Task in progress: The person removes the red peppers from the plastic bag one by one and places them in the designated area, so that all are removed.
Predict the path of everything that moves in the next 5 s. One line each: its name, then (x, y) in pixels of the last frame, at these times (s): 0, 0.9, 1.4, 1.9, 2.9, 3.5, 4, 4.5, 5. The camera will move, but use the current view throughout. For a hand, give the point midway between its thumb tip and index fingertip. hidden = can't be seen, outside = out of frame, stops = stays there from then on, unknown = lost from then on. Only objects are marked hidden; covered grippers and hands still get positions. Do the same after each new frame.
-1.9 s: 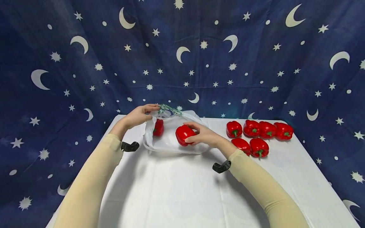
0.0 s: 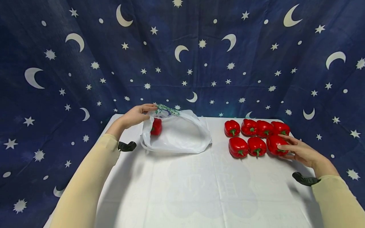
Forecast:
right hand: (280, 141) (280, 143) (282, 144) (289, 138) (192, 141) (167, 131) (159, 125) stops

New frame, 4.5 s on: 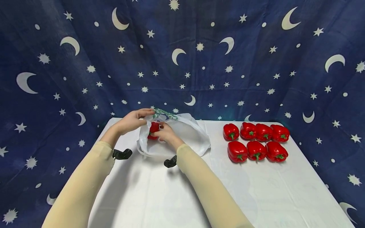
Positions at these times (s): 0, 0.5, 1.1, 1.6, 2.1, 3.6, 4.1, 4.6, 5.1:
red bell pepper: (154, 130) (154, 131) (153, 132) (169, 140) (171, 141) (182, 145) (224, 147) (266, 138) (293, 139)
right hand: (155, 128) (155, 129) (154, 130) (169, 137) (171, 138) (182, 145) (227, 147) (270, 137) (297, 137)

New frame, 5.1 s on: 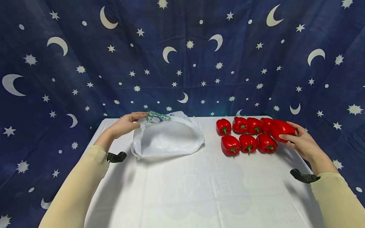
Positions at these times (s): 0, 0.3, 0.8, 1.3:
red bell pepper: (281, 130) (286, 136) (286, 142) hidden
right hand: (285, 129) (288, 132) (289, 139) unknown

